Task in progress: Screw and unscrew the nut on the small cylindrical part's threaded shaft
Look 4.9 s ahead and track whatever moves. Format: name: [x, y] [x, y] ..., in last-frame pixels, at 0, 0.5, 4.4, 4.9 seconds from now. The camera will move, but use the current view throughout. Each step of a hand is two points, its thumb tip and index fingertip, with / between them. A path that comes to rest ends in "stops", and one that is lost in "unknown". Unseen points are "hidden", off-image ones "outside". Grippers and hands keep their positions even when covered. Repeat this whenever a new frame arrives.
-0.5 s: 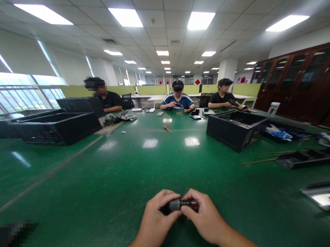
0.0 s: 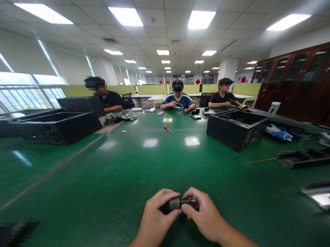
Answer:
right hand: [183, 207]/[183, 205] [183, 201]/[184, 200] [180, 219]/[167, 220] [180, 223]/[166, 220]

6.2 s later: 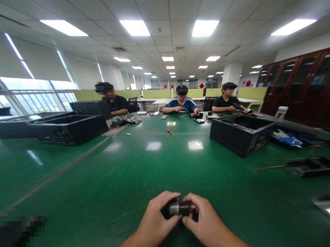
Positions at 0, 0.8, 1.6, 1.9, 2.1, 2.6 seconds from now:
left hand: [175, 216]/[182, 198] [178, 217]/[182, 210] [176, 216]/[181, 210] [176, 216]/[181, 209] [176, 215]/[179, 209] [175, 210]/[178, 205]
right hand: [188, 221]/[181, 209] [184, 215]/[184, 219] [185, 216]/[184, 219] [186, 215]/[183, 216] [186, 215]/[183, 214] [186, 210]/[184, 207]

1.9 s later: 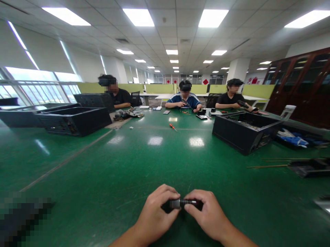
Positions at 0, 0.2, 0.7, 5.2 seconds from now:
right hand: [186, 206]/[183, 206] [186, 206]/[183, 204] [187, 201]/[185, 199] [185, 199]/[175, 206]

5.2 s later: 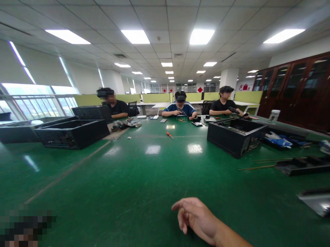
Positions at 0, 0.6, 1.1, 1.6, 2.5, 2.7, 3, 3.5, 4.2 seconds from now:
small metal cylindrical part with threaded shaft: hidden hidden [152, 194] [172, 207] [177, 211] [177, 211] [177, 211] [176, 210] [173, 207]
right hand: [182, 202]/[173, 210] [181, 205]/[173, 211] [183, 206]/[187, 203] [183, 224]/[178, 200] [180, 212]/[178, 213] [181, 214]/[179, 214] [182, 214]/[180, 213] [182, 213]/[179, 212] [183, 205]/[182, 210]

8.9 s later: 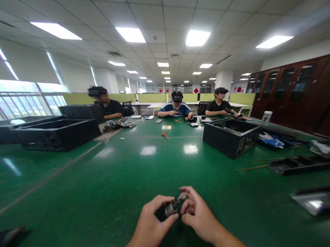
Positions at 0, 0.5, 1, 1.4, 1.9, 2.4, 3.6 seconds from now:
small metal cylindrical part with threaded shaft: [174, 206] [175, 212] [174, 215] [174, 214] [174, 214] [172, 213] [170, 209]
left hand: [174, 214]/[176, 202] [172, 216]/[175, 210] [171, 218]/[175, 212] [171, 218]/[174, 209] [170, 218]/[174, 208] [169, 218]/[173, 208] [168, 213]/[170, 203]
right hand: [183, 220]/[179, 193] [180, 218]/[177, 206] [176, 216]/[176, 220] [176, 218]/[174, 217] [177, 217]/[175, 217] [179, 216]/[177, 214] [184, 210]/[183, 209]

